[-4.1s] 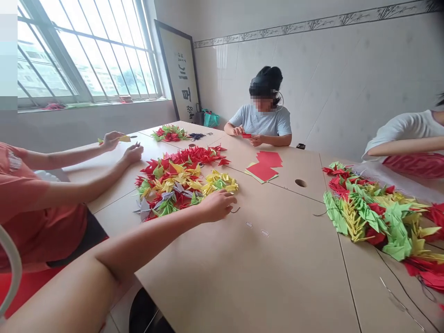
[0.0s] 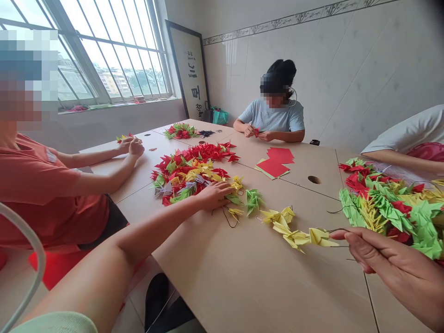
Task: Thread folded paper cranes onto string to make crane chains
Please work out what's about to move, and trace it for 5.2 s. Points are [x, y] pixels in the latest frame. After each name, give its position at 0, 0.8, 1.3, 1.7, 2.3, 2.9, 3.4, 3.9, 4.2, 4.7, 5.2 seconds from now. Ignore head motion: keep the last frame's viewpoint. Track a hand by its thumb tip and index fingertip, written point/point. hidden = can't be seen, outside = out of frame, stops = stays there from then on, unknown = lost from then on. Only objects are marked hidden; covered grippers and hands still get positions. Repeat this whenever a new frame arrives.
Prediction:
yellow paper crane chain: [294, 229] [279, 241] [269, 249] [265, 251] [260, 243] [272, 218] stops
left hand: [230, 201]/[237, 190] [264, 211]/[259, 216] [279, 204]/[289, 213] [279, 216]/[273, 220] [288, 204]/[285, 206] [297, 199]/[288, 198] [296, 204]/[293, 201] [297, 200]/[296, 199] [293, 193]/[293, 196] [293, 192]/[285, 196] [294, 193]/[289, 195]

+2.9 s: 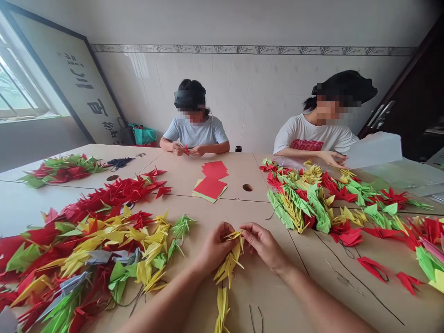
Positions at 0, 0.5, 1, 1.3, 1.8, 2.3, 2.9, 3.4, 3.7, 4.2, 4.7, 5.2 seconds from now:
left hand: [243, 236]/[235, 235] [244, 246]/[240, 236] [244, 240]/[242, 234] [237, 232]/[238, 232] [237, 229]/[231, 235] [238, 233]/[234, 232] [242, 240]/[230, 242] [242, 238]/[237, 235] [235, 229]/[231, 228] [242, 240]/[237, 221] [239, 235]/[235, 225] [235, 232]/[228, 221]
right hand: [242, 232]/[238, 230] [248, 231]/[246, 235] [252, 227]/[250, 229] [249, 231]/[247, 234] [240, 240]/[240, 230] [244, 235]/[243, 239] [242, 239]/[244, 248] [242, 236]/[244, 245] [245, 232]/[246, 243] [250, 228]/[249, 236] [250, 226]/[247, 221] [235, 253]/[240, 246]

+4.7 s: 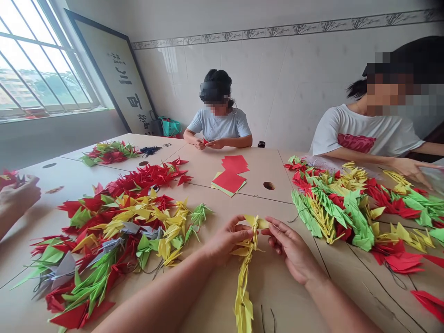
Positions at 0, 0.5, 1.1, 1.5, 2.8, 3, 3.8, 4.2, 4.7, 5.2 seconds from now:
yellow paper crane chain: [245, 273] [246, 270] [247, 268] [245, 268] [248, 266] [248, 264] [248, 265] [248, 266] [248, 271] [249, 272]
left hand: [256, 231]/[252, 220] [251, 227]/[244, 215] [249, 226]/[243, 213] [247, 222]/[241, 211] [251, 226]/[246, 218] [251, 225]/[246, 218] [255, 230]/[250, 221] [255, 231]/[250, 222] [256, 231]/[251, 222] [252, 228]/[249, 219]
right hand: [268, 224]/[265, 219] [248, 248]/[255, 242] [251, 242]/[252, 242] [251, 247]/[253, 257] [257, 239]/[252, 234] [256, 240]/[251, 234] [257, 237]/[252, 238] [258, 235]/[252, 232] [258, 235]/[253, 235] [254, 242]/[252, 233]

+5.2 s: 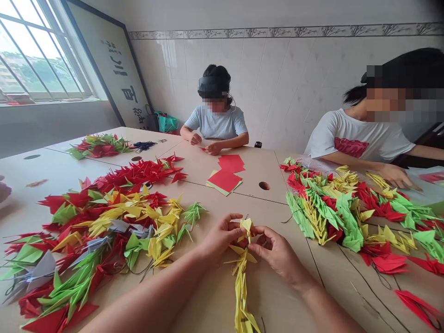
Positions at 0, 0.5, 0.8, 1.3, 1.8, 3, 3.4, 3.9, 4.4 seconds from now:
yellow paper crane chain: [241, 274] [241, 274] [241, 275] [241, 275] [242, 277] [242, 277] [241, 280] [241, 282] [234, 282]
left hand: [247, 228]/[243, 220] [248, 229]/[245, 220] [249, 233]/[245, 220] [249, 232]/[245, 220] [251, 233]/[244, 219] [251, 232]/[243, 219] [247, 234]/[245, 231] [256, 239]/[249, 236] [256, 241]/[244, 236]
right hand: [248, 243]/[246, 233] [255, 234]/[248, 234] [256, 230]/[251, 235] [253, 236]/[248, 236] [254, 238]/[248, 239] [254, 234]/[254, 240] [254, 233]/[259, 243] [252, 236]/[256, 244] [250, 239]/[254, 246]

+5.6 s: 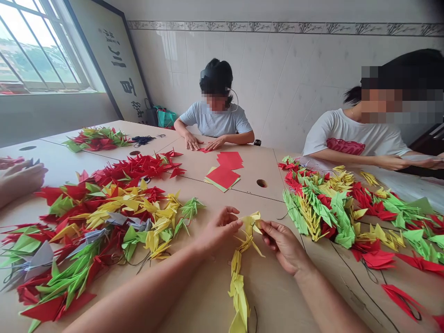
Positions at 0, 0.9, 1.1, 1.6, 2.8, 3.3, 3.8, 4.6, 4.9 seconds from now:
left hand: [242, 221]/[239, 215] [243, 228]/[240, 227] [243, 223]/[238, 223] [249, 228]/[241, 230] [250, 238]/[241, 235] [250, 239]/[241, 235] [251, 233]/[247, 233] [251, 238]/[244, 237] [250, 235]/[247, 235]
right hand: [260, 222]/[259, 229] [263, 219]/[262, 219] [260, 220]/[260, 210] [246, 234]/[248, 237] [248, 235]/[252, 244] [249, 235]/[254, 245] [251, 232]/[251, 240] stops

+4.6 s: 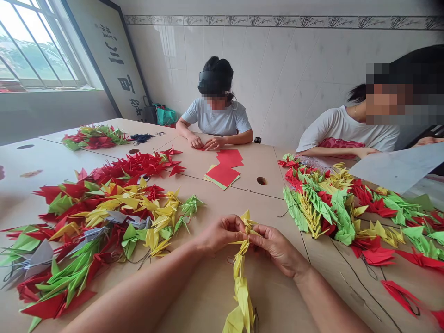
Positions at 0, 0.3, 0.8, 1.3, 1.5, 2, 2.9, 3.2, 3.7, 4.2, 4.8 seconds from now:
left hand: [251, 236]/[244, 234] [250, 232]/[247, 232] [252, 234]/[248, 234] [247, 227]/[243, 227] [248, 230]/[248, 221] [248, 232]/[245, 225] [251, 234]/[244, 229] [251, 231]/[246, 230] [252, 239]/[246, 237] stops
right hand: [249, 234]/[251, 242] [250, 233]/[250, 240] [248, 233]/[250, 241] [247, 232]/[244, 230] [247, 232]/[246, 233] [247, 231]/[245, 234] [250, 229]/[248, 234] [250, 229]/[249, 235] [248, 235]/[251, 242] stops

